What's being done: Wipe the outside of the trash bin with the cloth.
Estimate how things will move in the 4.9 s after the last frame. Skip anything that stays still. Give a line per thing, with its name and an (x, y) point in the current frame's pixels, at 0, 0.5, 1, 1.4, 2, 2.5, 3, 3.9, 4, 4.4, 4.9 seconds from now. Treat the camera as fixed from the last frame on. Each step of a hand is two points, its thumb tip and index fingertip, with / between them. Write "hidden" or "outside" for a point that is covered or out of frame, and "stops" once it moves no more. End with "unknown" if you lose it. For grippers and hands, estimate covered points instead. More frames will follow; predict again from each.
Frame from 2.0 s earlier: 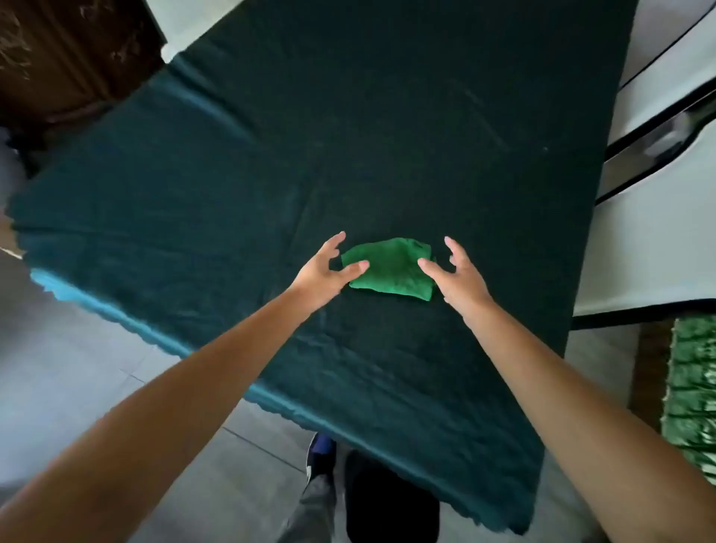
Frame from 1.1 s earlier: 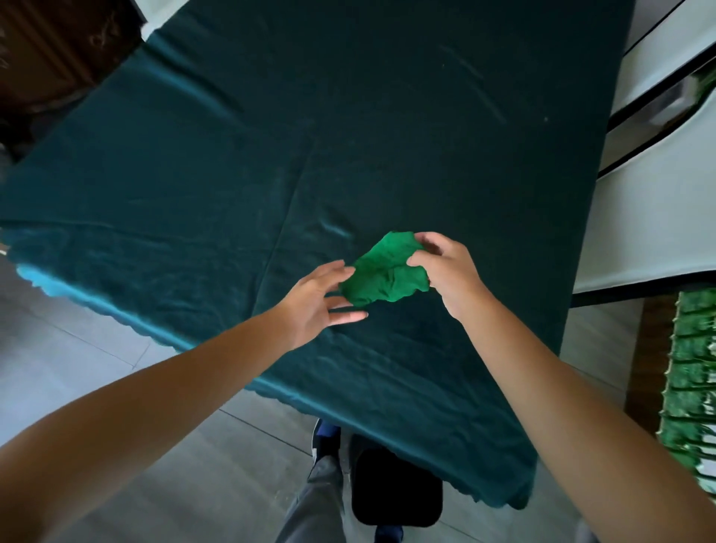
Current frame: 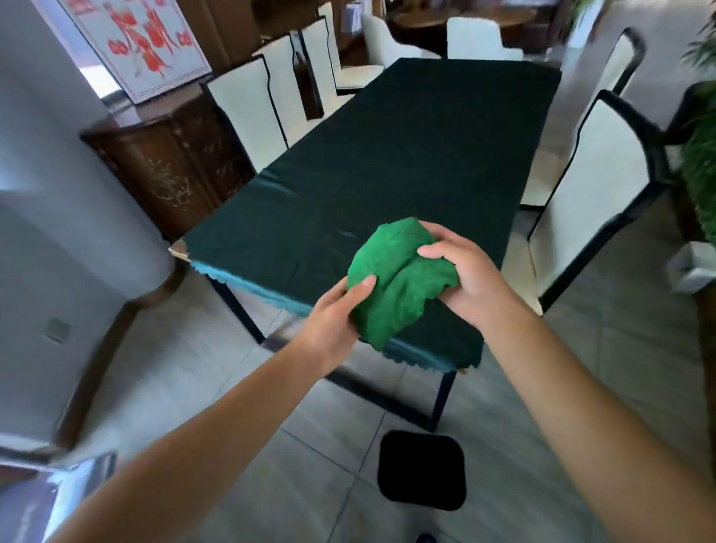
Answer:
green cloth: (396, 278) (376, 453) (379, 495) (394, 493) (409, 477) (423, 498) (441, 490) (395, 503) (388, 500) (380, 495) (407, 486)
black plastic trash bin: (421, 469) (421, 469) (421, 469) (421, 469) (421, 469) (421, 469) (412, 473) (398, 523) (399, 520) (396, 507) (395, 501)
left hand: (374, 285)/(381, 278) (359, 447)/(371, 431) (380, 498)/(378, 479) (400, 498)/(398, 481) (406, 478)/(409, 463) (416, 498)/(415, 489) (406, 496)/(407, 492) (376, 488)/(380, 494) (368, 483)/(374, 489) (366, 485)/(369, 499) (367, 488)/(368, 497)
right hand: (420, 255)/(404, 228) (429, 422)/(427, 407) (378, 465)/(384, 458) (394, 478)/(398, 471) (401, 465)/(410, 447) (420, 483)/(423, 462) (443, 474)/(449, 455) (391, 492)/(395, 471) (386, 495)/(395, 475) (375, 503)/(384, 488) (403, 484)/(418, 471)

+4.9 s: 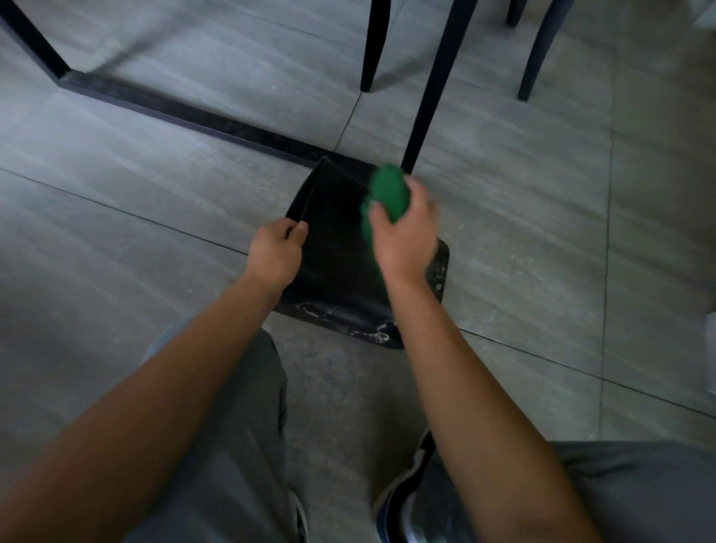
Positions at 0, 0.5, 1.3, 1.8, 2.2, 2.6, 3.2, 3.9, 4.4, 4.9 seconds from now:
green cloth: (386, 202) (438, 260) (369, 218) (401, 229) (437, 256) (434, 243) (432, 261) (439, 238) (397, 253) (436, 273)
black plastic trash bin: (356, 257) (348, 256) (348, 253) (345, 248) (343, 254) (342, 260) (339, 264) (349, 257) stops
left hand: (300, 221)/(302, 243) (290, 218)/(290, 237) (304, 217)/(312, 223) (319, 210)/(330, 218) (315, 221)/(326, 227) (320, 231)/(328, 240) (325, 231)/(331, 238) (326, 227)/(332, 238) (322, 228)/(328, 238) (327, 231)/(334, 234)
right hand: (377, 203)/(407, 178) (444, 266)/(454, 254) (347, 237)/(363, 204) (389, 235)/(399, 221) (434, 260)/(444, 252) (432, 248)/(442, 243) (425, 262)/(434, 263) (424, 209)/(425, 231) (416, 238)/(416, 243) (445, 256)/(460, 259)

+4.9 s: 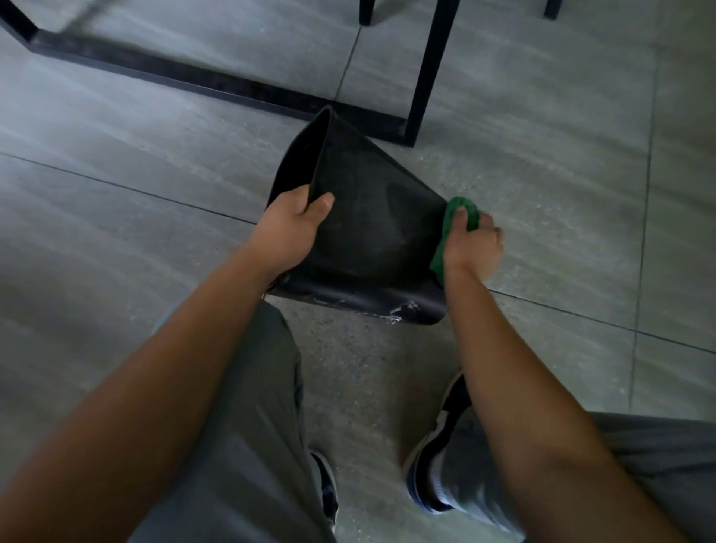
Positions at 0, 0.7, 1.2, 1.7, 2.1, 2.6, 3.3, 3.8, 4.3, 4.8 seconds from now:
green cloth: (454, 230) (371, 167) (351, 169) (369, 180) (439, 180) (449, 204) (419, 176) (355, 168) (457, 203) (465, 214)
black plastic trash bin: (356, 222) (360, 224) (355, 217) (354, 228) (357, 227) (360, 221) (376, 224) (369, 214) (359, 233) (372, 228)
left hand: (330, 190)/(339, 193) (335, 199)/(330, 219) (332, 196)/(327, 215) (320, 207)/(327, 225) (323, 190)/(331, 199) (326, 189)/(334, 199) (339, 201)/(340, 215) (324, 196)/(332, 204) (325, 208)/(325, 224) (332, 200)/(330, 222)
right hand: (464, 210)/(480, 212) (359, 165)/(374, 147) (338, 170)/(349, 148) (360, 179)/(374, 159) (439, 165)/(465, 156) (452, 196)/(480, 178) (409, 183)/(417, 162) (350, 183)/(348, 156) (453, 211)/(456, 195) (458, 219)/(463, 202)

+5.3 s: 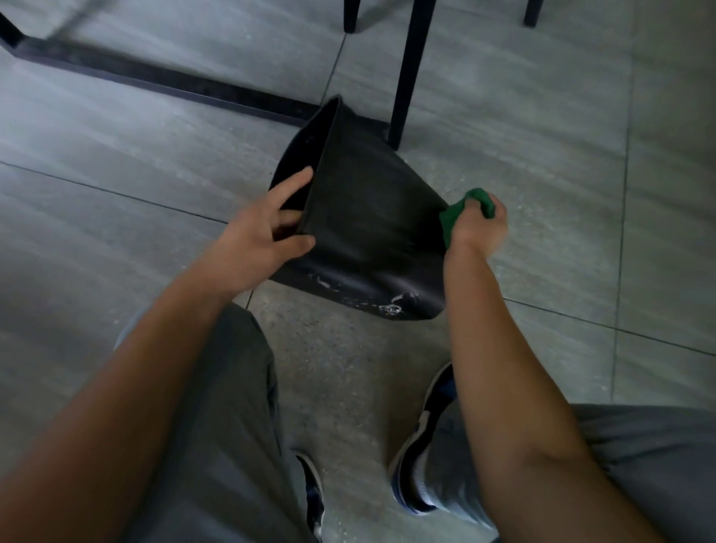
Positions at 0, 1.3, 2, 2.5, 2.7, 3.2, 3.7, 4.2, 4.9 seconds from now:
green cloth: (464, 213) (448, 193) (351, 179) (298, 179) (410, 160) (395, 171) (412, 210) (437, 152) (415, 183)
black plastic trash bin: (358, 222) (334, 229) (322, 221) (324, 221) (317, 219) (321, 220) (297, 207) (314, 216) (326, 223)
left hand: (312, 242)/(310, 174) (263, 167)/(234, 132) (241, 146)/(220, 129) (230, 156)/(227, 142) (229, 155)/(227, 141) (247, 155)/(258, 152) (255, 163)/(264, 147) (230, 152)/(235, 129) (243, 155)/(246, 133)
right hand: (474, 202)/(484, 193) (454, 170)/(457, 162) (342, 168)/(354, 155) (281, 173)/(294, 153) (405, 155)/(423, 142) (382, 165)/(396, 147) (413, 206)/(433, 200) (460, 85)/(441, 88) (432, 156)/(411, 164)

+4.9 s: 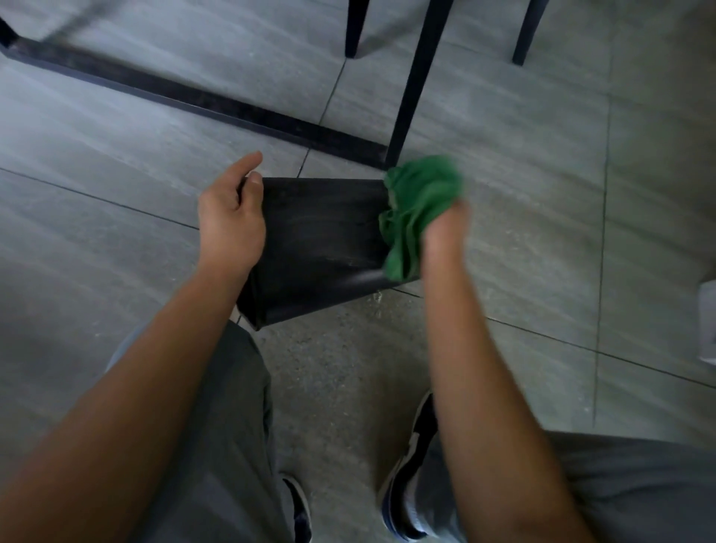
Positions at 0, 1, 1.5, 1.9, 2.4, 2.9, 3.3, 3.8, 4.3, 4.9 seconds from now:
green cloth: (417, 208) (421, 241) (347, 218) (324, 216) (371, 217) (396, 214) (396, 215) (325, 221) (419, 227) (312, 247)
black plastic trash bin: (330, 244) (334, 262) (339, 264) (328, 259) (320, 249) (323, 245) (316, 253) (333, 247) (331, 251) (321, 251)
left hand: (253, 174)/(255, 153) (262, 196)/(239, 171) (267, 189)/(254, 159) (261, 184)/(250, 151) (257, 176)/(242, 143) (245, 177)/(237, 149) (233, 190)/(222, 160) (258, 175)/(250, 145) (245, 183)/(236, 154) (250, 183)/(236, 153)
right hand: (434, 184)/(414, 190) (432, 194)/(436, 200) (327, 176)/(324, 189) (298, 166)/(305, 184) (384, 183)/(387, 170) (408, 176)/(416, 182) (402, 184)/(414, 187) (332, 191)/(347, 185) (427, 189)/(441, 189) (283, 204)/(303, 190)

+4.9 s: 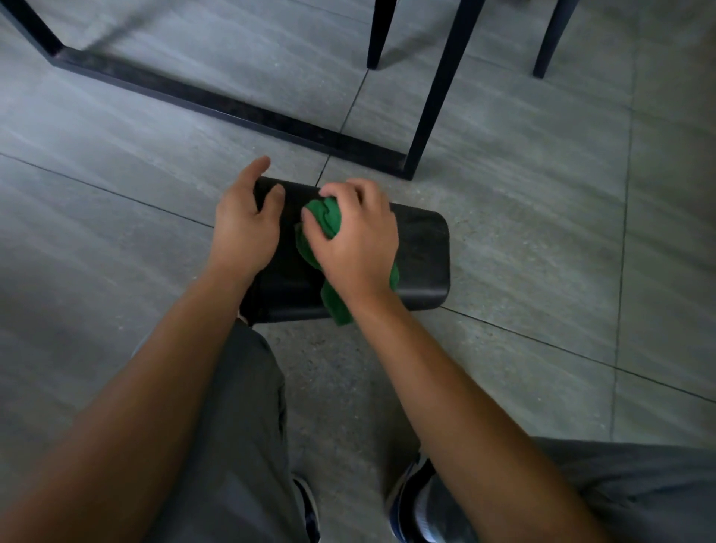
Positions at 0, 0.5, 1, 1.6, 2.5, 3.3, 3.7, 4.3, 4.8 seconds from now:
green cloth: (333, 249) (404, 235) (354, 224) (418, 189) (399, 187) (402, 161) (461, 205) (454, 160) (429, 239)
black plastic trash bin: (341, 253) (336, 251) (338, 251) (343, 253) (348, 254) (352, 263) (358, 237) (341, 232) (328, 231)
left hand: (277, 185)/(265, 157) (273, 183)/(261, 157) (273, 182)/(259, 160) (285, 186)/(270, 158) (283, 186)/(275, 161) (314, 195)/(312, 157) (357, 216)/(336, 175) (296, 192)/(300, 205) (290, 191)/(291, 184)
right hand: (309, 207)/(328, 194) (390, 211)/(434, 185) (347, 199)/(360, 164) (408, 191)/(425, 161) (398, 186)/(431, 157) (398, 173)/(431, 136) (458, 215)/(491, 201) (462, 143)/(480, 138) (418, 220)/(427, 195)

